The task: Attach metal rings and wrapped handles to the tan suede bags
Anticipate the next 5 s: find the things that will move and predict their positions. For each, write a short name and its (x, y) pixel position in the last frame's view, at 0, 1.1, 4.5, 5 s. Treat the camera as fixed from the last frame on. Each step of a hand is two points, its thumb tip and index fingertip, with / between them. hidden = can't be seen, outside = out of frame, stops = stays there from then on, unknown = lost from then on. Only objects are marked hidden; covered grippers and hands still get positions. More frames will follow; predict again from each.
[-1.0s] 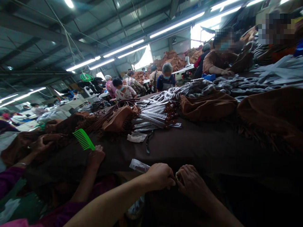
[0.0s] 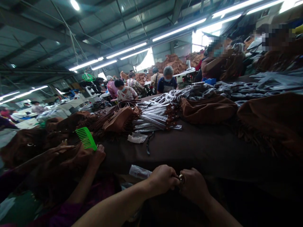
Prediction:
tan suede fringed bag: (166, 207) (170, 209) (196, 104) (196, 104)
white wrapped handle: (141, 172) (141, 170) (182, 86) (182, 86)
right hand: (180, 178)/(183, 183) (179, 183)/(182, 187) (183, 143)/(183, 144) (184, 143)/(183, 144)

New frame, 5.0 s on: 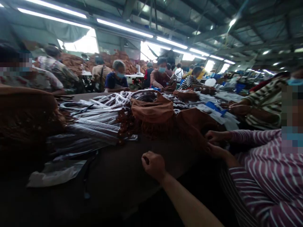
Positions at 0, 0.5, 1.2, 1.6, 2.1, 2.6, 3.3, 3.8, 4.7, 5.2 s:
tan suede fringed bag: hidden (84, 171) (113, 194) outside outside outside outside outside outside outside
right hand: (144, 159)/(143, 159) (147, 154)/(146, 152) (83, 197)/(88, 167) (99, 208)/(94, 187) outside outside/(106, 220) (125, 221)/(127, 203) outside/(124, 206) unknown

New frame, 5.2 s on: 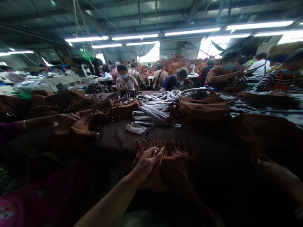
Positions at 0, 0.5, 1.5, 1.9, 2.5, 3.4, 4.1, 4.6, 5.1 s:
tan suede fringed bag: (170, 173) (159, 211) (159, 188) (153, 181) (159, 179) (151, 164) (152, 168) (153, 169) (154, 172)
left hand: (163, 152)/(160, 159) (149, 152)/(147, 159) (159, 147)/(156, 136) (184, 176)/(183, 171) (156, 146)/(156, 146) (149, 154)/(149, 154) (155, 157)/(152, 156) (155, 159)/(153, 158) (156, 160)/(151, 160)

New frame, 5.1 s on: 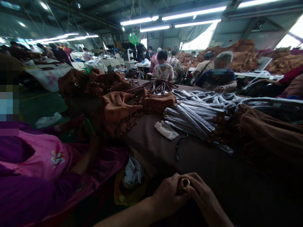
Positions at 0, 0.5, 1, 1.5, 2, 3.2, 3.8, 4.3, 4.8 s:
white wrapped handle: hidden hidden hidden hidden hidden hidden hidden (191, 117) (196, 129)
left hand: (191, 196)/(183, 189) (190, 196)/(183, 190) (190, 197)/(182, 191) (188, 199)/(181, 193) (189, 195)/(182, 191) (188, 200)/(185, 175) unknown
right hand: (186, 187)/(181, 180) (184, 188)/(183, 178) (184, 189)/(183, 180) (183, 191)/(181, 181) (185, 187)/(183, 179) (185, 189)/(183, 178) (187, 132)/(187, 135) (180, 113)/(183, 111) (180, 112)/(182, 117)

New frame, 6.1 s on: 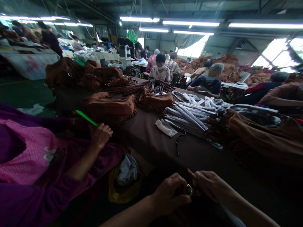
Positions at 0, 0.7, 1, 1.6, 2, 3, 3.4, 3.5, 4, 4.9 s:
tan suede fringed bag: (196, 213) (199, 221) (198, 223) outside outside outside outside outside outside outside
white wrapped handle: (225, 207) (228, 210) (228, 213) (232, 215) outside (204, 200) (198, 190) (203, 195) (233, 188) (209, 171)
left hand: (192, 204)/(189, 190) (193, 210)/(189, 194) (193, 212)/(188, 196) (196, 222)/(191, 204) (190, 206)/(188, 197) (206, 217)/(199, 209) (185, 192)/(181, 192) (180, 187)/(176, 189) (231, 203)/(220, 169) outside/(286, 225)
right hand: (193, 172)/(195, 187) (186, 182)/(194, 191) (187, 183)/(194, 195) (196, 201)/(203, 208) (189, 196)/(196, 210) (182, 189)/(183, 189) (217, 209)/(207, 185) outside/(218, 203) (261, 219)/(247, 198) outside/(288, 222)

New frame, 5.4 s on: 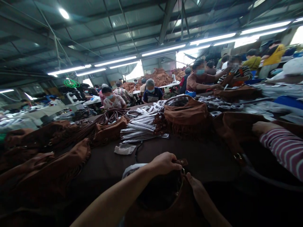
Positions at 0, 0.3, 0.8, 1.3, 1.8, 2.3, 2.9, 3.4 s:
tan suede fringed bag: (166, 205) (165, 210) (162, 218) (163, 221) outside outside stops
white wrapped handle: (135, 168) (131, 175) (128, 180) (125, 187) (124, 190) (125, 187) (124, 188) (124, 190)
left hand: (182, 169)/(176, 167) (181, 173)/(176, 173) (184, 182)/(173, 182) (182, 187)/(177, 187) (179, 185)/(176, 191) (181, 181)/(175, 189) (180, 189)/(175, 190) (180, 191)/(175, 193)
right hand: (187, 173)/(180, 179) (183, 182)/(178, 175) (181, 189)/(176, 179) (180, 191)/(177, 183) (179, 199)/(176, 186) (178, 192)/(176, 185) (177, 191)/(176, 187) (178, 195)/(177, 188)

